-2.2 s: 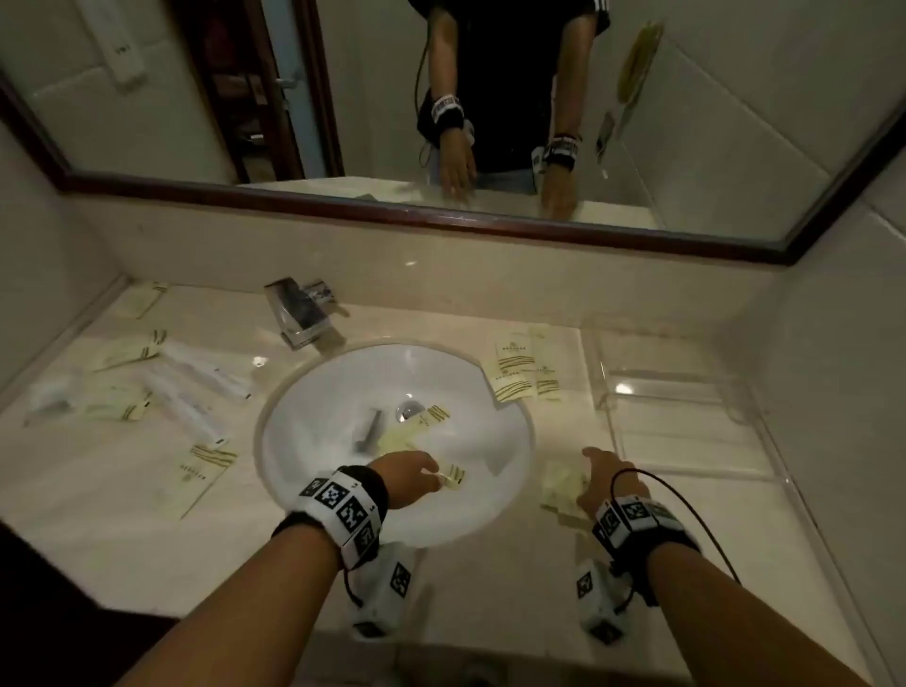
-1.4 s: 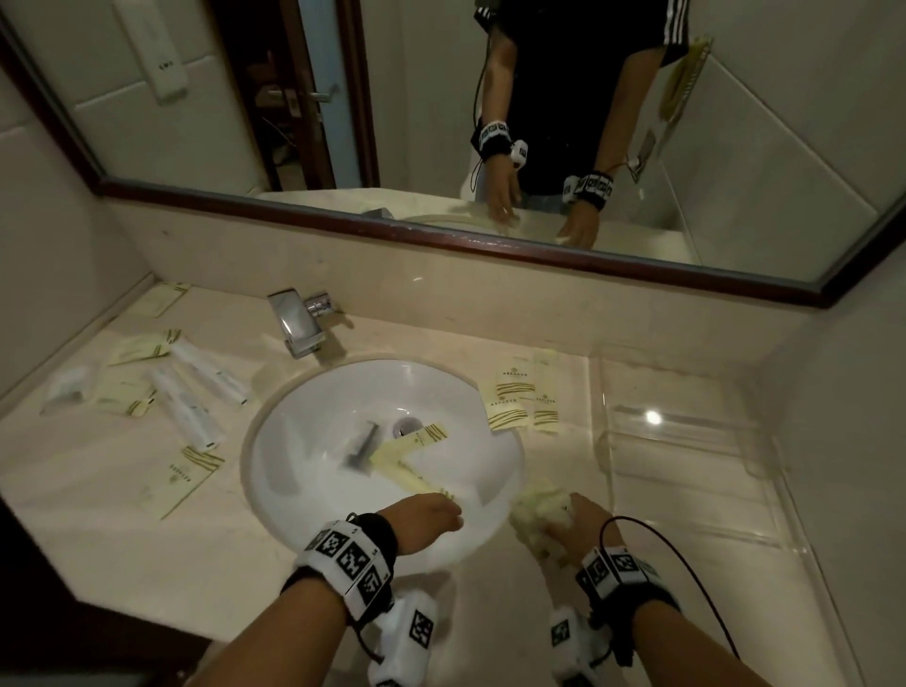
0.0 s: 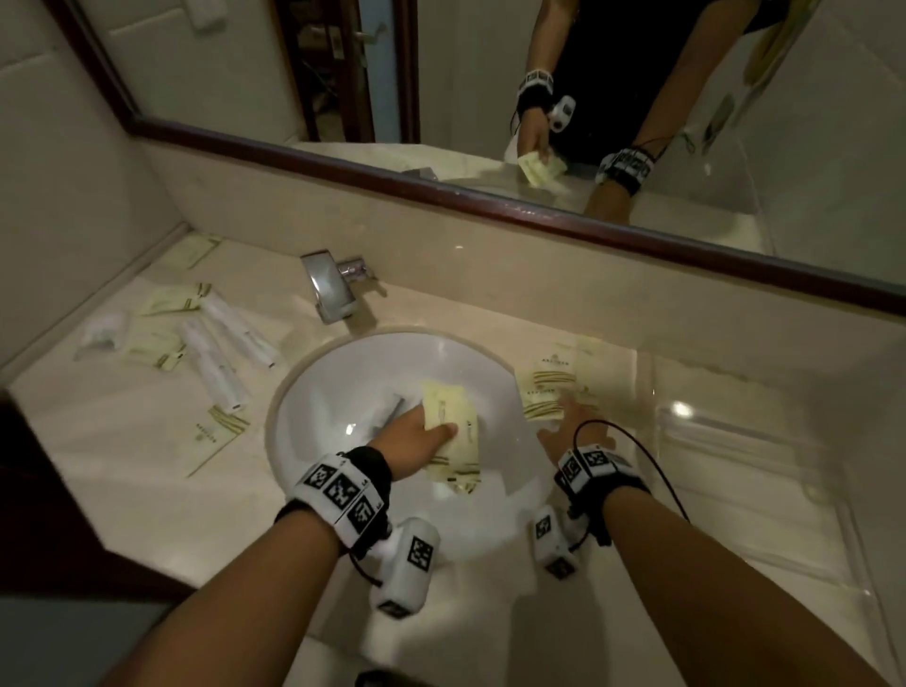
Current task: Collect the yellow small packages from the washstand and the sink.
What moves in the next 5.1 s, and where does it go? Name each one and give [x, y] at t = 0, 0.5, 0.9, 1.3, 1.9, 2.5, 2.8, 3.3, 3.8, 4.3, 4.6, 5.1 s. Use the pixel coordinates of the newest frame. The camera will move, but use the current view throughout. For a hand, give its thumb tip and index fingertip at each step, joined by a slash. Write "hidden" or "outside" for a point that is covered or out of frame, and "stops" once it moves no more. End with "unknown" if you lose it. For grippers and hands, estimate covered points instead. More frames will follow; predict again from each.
yellow small packet: [452, 428] [453, 437] [459, 441] [469, 445] hidden hidden hidden hidden hidden hidden hidden hidden
yellow small packet: [539, 401] [534, 399] [548, 397] [556, 398] [516, 444] [475, 416] [446, 413] [432, 413] [454, 428] [504, 428] hidden hidden
yellow small packet: [553, 367] [553, 367] [553, 367] [553, 367] [553, 367] [553, 367] [553, 367] [560, 364] [527, 429] [533, 469] [538, 460] [582, 461]
left hand: [456, 420]/[459, 410] [454, 427]/[457, 413] [461, 429]/[462, 414] [473, 434]/[476, 427] [501, 414]/[527, 441] [480, 418]/[489, 412] [451, 412]/[452, 400] [437, 416]/[434, 397] [459, 434]/[468, 424] [514, 454]/[526, 464] [544, 468]/[546, 450] [592, 517]/[571, 477]
right hand: [536, 429]/[564, 395] [528, 428]/[546, 382] [557, 412]/[558, 390] [561, 412]/[559, 385] [538, 474]/[523, 425] [563, 410]/[579, 390] [545, 384]/[556, 365] [552, 391]/[583, 358] [517, 437]/[519, 424] [516, 465]/[533, 455] [537, 461]/[572, 421] [545, 470]/[556, 452]

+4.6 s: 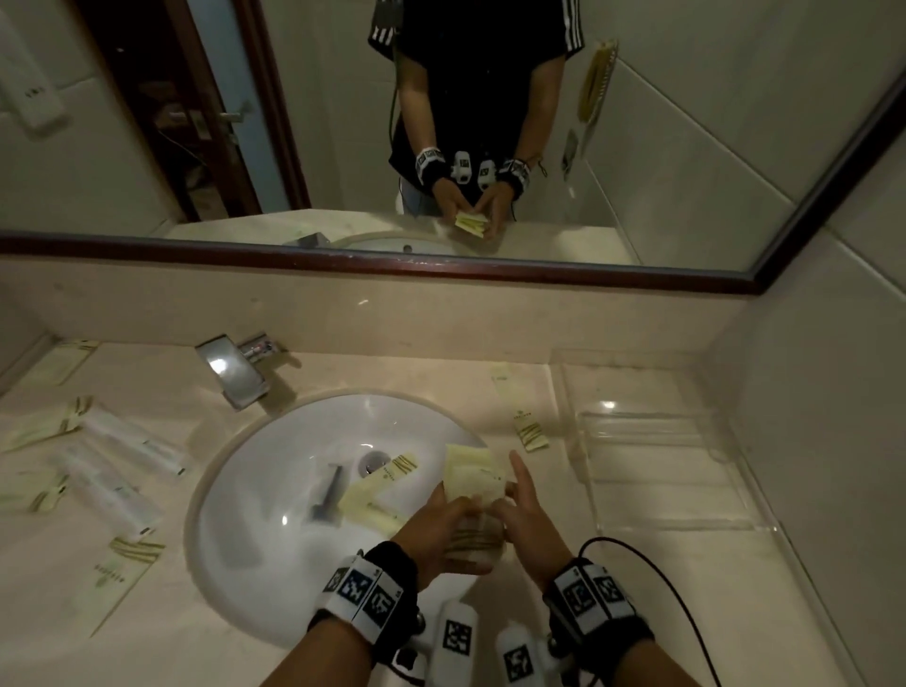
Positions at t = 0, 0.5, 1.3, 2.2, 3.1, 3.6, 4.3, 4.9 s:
yellow small packet: [477, 499] [514, 490] [656, 473] [659, 481] [621, 481] [705, 489] [699, 477] [703, 480]
left hand: [487, 503]/[486, 484] [540, 537]/[515, 503] [571, 493]/[557, 483] [595, 512]/[581, 483] [584, 524]/[585, 522] [593, 536]/[584, 527] stops
right hand: [480, 498]/[503, 449] [488, 505]/[496, 483] [652, 462]/[632, 482] [653, 471]/[635, 491] [619, 470]/[628, 489] [716, 499]/[716, 523] [693, 480]/[679, 492] [629, 484]/[619, 490]

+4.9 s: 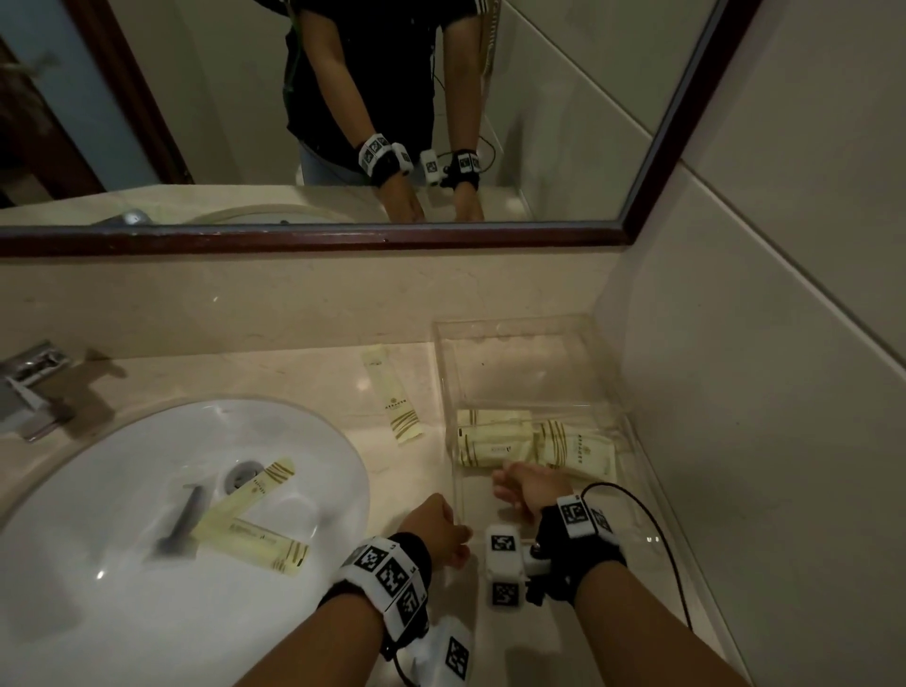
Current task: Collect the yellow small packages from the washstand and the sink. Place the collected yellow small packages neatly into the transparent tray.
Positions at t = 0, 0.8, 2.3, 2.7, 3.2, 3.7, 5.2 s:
left hand: [462, 528]/[450, 522] [464, 529]/[451, 524] [467, 503]/[442, 516] [380, 495]/[375, 515] [95, 610]/[107, 606] outside outside
right hand: [506, 467]/[497, 474] [482, 485]/[487, 437] [555, 467]/[561, 428] [475, 469]/[473, 454] [191, 570]/[202, 560] outside outside

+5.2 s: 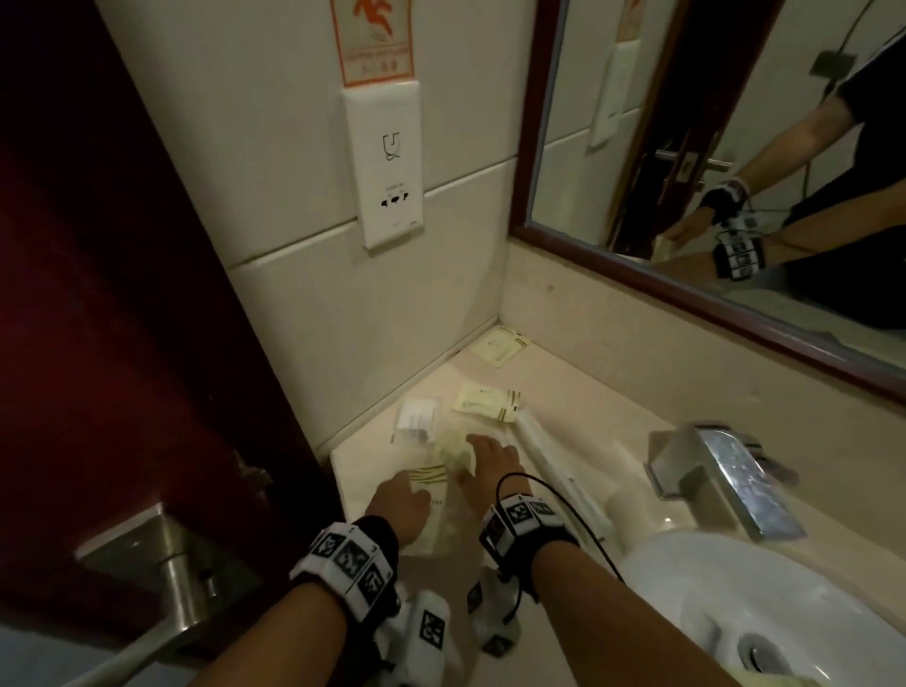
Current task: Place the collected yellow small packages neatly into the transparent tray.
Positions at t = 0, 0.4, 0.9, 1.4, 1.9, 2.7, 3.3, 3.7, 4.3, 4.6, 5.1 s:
yellow small packet: [428, 503] [409, 493] [413, 497] [466, 506] [491, 513] hidden hidden hidden hidden hidden hidden
yellow small packet: [453, 452] [455, 453] [467, 466] [531, 476] [533, 514] [503, 521] [456, 504] [420, 489] [399, 510] [407, 507] hidden
yellow small packet: [487, 402] [487, 402] [487, 402] [487, 402] [487, 402] [487, 402] [487, 402] [487, 402] [470, 408] [461, 401] [464, 467]
left hand: [423, 489]/[414, 477] [400, 487]/[397, 486] [401, 490]/[402, 485] [454, 505]/[463, 493] [497, 516]/[507, 501] [520, 509]/[510, 498] [453, 496]/[448, 486] [416, 478]/[412, 479] [392, 497]/[392, 489] [401, 494]/[400, 483] [443, 484]/[446, 472]
right hand: [461, 468]/[470, 433] [466, 479]/[474, 437] [474, 491]/[489, 436] [529, 473]/[521, 486] [531, 516]/[546, 512] [517, 507]/[527, 483] [502, 491]/[503, 483] [489, 436]/[497, 404] [484, 423]/[493, 392] [488, 406]/[483, 406] [484, 465]/[477, 475]

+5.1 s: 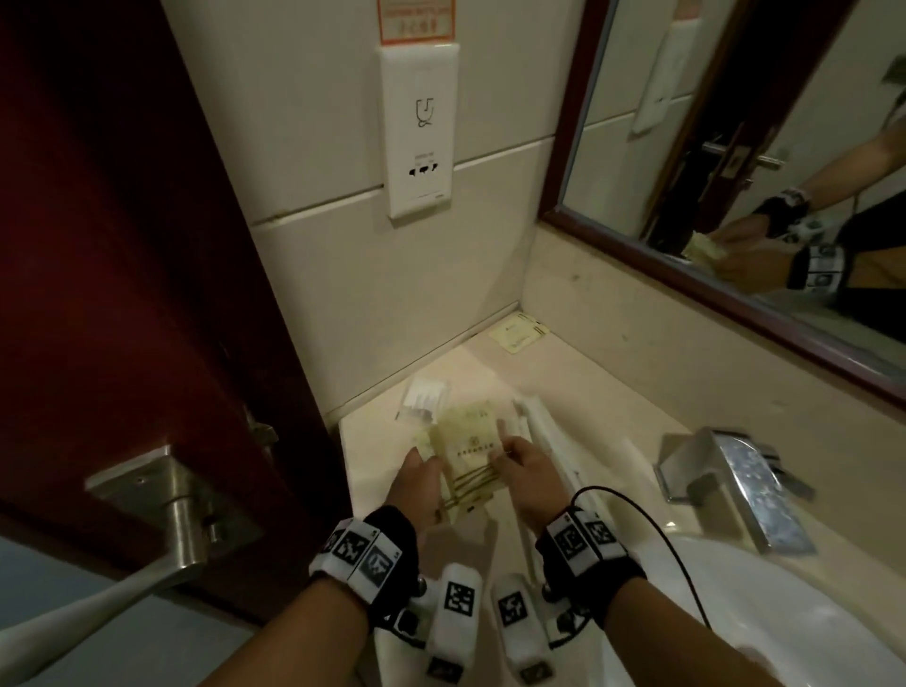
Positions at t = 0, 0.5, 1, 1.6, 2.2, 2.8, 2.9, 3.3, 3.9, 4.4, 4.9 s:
yellow small packet: [469, 448] [444, 473] [420, 470] [399, 477] [403, 493] [572, 638] [611, 677] outside hidden hidden hidden
yellow small packet: [517, 333] [517, 333] [517, 333] [490, 354] [487, 392] [666, 657] outside outside outside hidden hidden
left hand: [446, 461]/[450, 451] [454, 463]/[439, 460] [419, 467]/[414, 459] [397, 474]/[391, 459] [401, 485]/[398, 472] [575, 611]/[563, 584] [618, 646]/[608, 615] outside outside unknown
right hand: [489, 447]/[481, 456] [467, 460]/[471, 468] [492, 379]/[512, 358] [478, 373]/[492, 354] [500, 399]/[501, 398] outside/[679, 627] outside/[705, 669] outside outside unknown

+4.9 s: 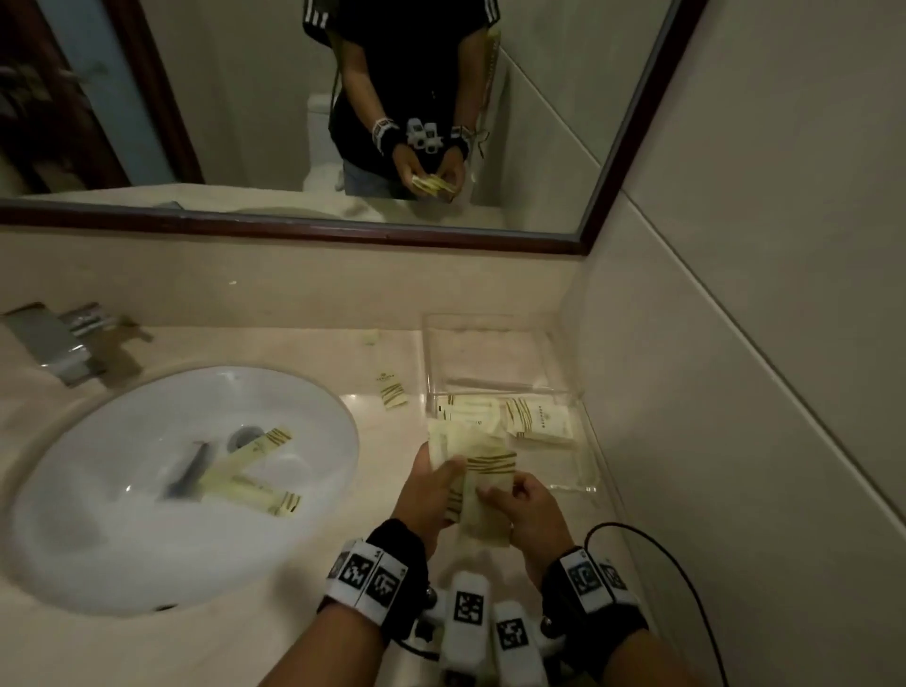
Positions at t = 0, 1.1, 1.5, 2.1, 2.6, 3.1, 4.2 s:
yellow small packet: [487, 494] [530, 457] [551, 451] [543, 446] [537, 442] [532, 442] [543, 452]
left hand: [460, 455]/[463, 439] [454, 432]/[462, 422] [440, 432]/[446, 421] [434, 435]/[438, 426] [424, 434]/[429, 425] [422, 437]/[425, 427] [422, 442]/[426, 432]
right hand: [479, 491]/[485, 481] [531, 462]/[532, 462] [546, 454]/[534, 458] unknown

